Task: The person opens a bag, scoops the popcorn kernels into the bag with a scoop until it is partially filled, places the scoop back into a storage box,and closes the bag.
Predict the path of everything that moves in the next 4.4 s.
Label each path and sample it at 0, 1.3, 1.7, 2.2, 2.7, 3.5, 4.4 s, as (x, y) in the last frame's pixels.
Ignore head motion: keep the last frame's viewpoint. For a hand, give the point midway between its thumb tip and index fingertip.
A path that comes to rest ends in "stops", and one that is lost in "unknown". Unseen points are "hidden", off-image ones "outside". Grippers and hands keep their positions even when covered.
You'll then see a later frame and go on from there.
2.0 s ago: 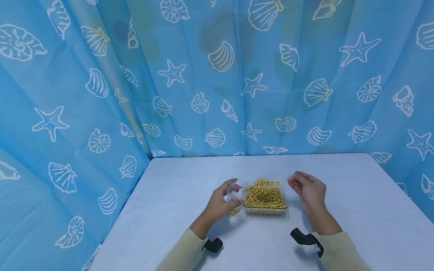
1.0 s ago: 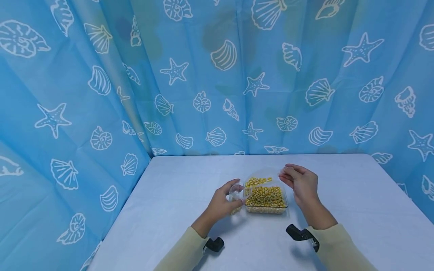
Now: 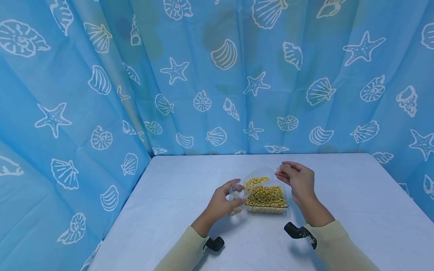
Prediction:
translucent plastic scoop: (260, 178) (258, 177) (258, 177) (258, 176) (263, 174) (280, 184) (288, 192)
right hand: (282, 162) (279, 161) (278, 159) (278, 159) (284, 157) (303, 162) (306, 171)

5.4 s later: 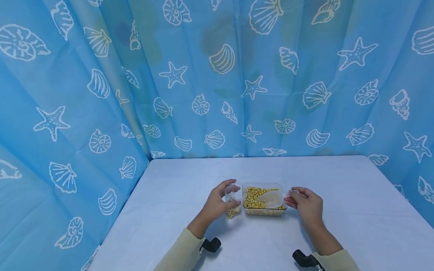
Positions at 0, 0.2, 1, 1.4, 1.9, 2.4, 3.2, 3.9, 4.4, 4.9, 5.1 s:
translucent plastic scoop: (273, 198) (271, 198) (269, 200) (269, 198) (268, 194) (269, 183) (256, 179) (250, 178) (245, 181) stops
right hand: (291, 187) (291, 187) (289, 191) (293, 190) (296, 187) (296, 177) (281, 170) (272, 167) (268, 166) stops

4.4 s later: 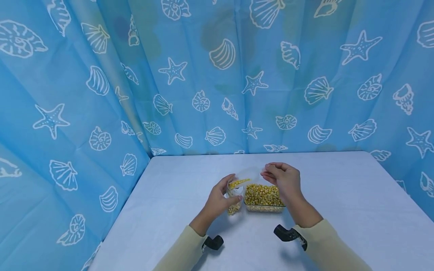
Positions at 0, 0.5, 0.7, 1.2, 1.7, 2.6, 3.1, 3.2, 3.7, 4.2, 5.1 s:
translucent plastic scoop: (246, 178) (246, 178) (246, 177) (249, 176) (271, 176) (272, 180) (266, 186) (265, 189) (263, 192) (264, 190) (267, 183)
right hand: (269, 163) (269, 163) (268, 162) (272, 162) (295, 161) (291, 165) (283, 171) (283, 173) (282, 178) (285, 177) (292, 173)

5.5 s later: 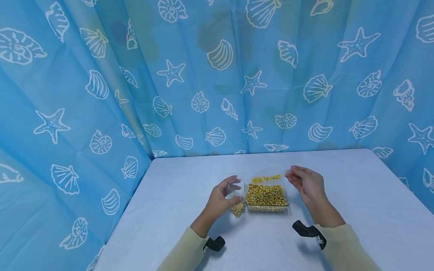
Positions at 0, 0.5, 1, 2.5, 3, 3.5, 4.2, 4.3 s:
translucent plastic scoop: (269, 175) (263, 172) (258, 172) (254, 174) (254, 174) (254, 174) (260, 173) (262, 173)
right hand: (293, 164) (287, 160) (280, 159) (275, 156) (275, 156) (275, 156) (281, 155) (284, 155)

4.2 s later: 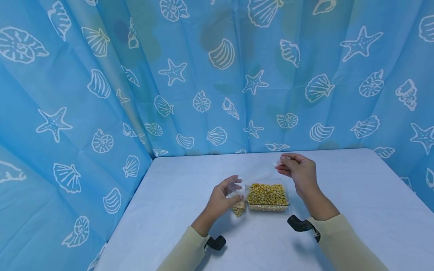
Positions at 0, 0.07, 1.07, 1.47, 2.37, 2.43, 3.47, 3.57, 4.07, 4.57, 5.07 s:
translucent plastic scoop: (261, 172) (263, 172) (283, 178) (282, 183) (277, 191) (276, 192) (273, 194) (273, 193) (272, 191) (273, 184) (274, 177)
right hand: (282, 155) (285, 154) (303, 156) (297, 158) (293, 171) (293, 172) (293, 182) (293, 182) (294, 183) (298, 176) (299, 166)

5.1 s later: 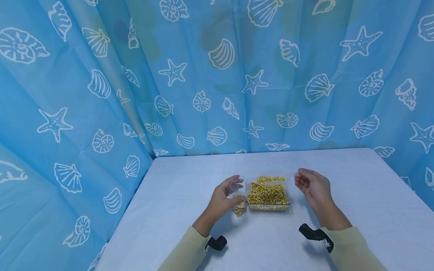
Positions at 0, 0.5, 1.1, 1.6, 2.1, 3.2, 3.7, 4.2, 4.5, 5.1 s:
translucent plastic scoop: (274, 176) (269, 173) (263, 171) (257, 172) (254, 173) (248, 178) stops
right hand: (299, 166) (293, 162) (287, 159) (280, 158) (276, 159) (268, 160) stops

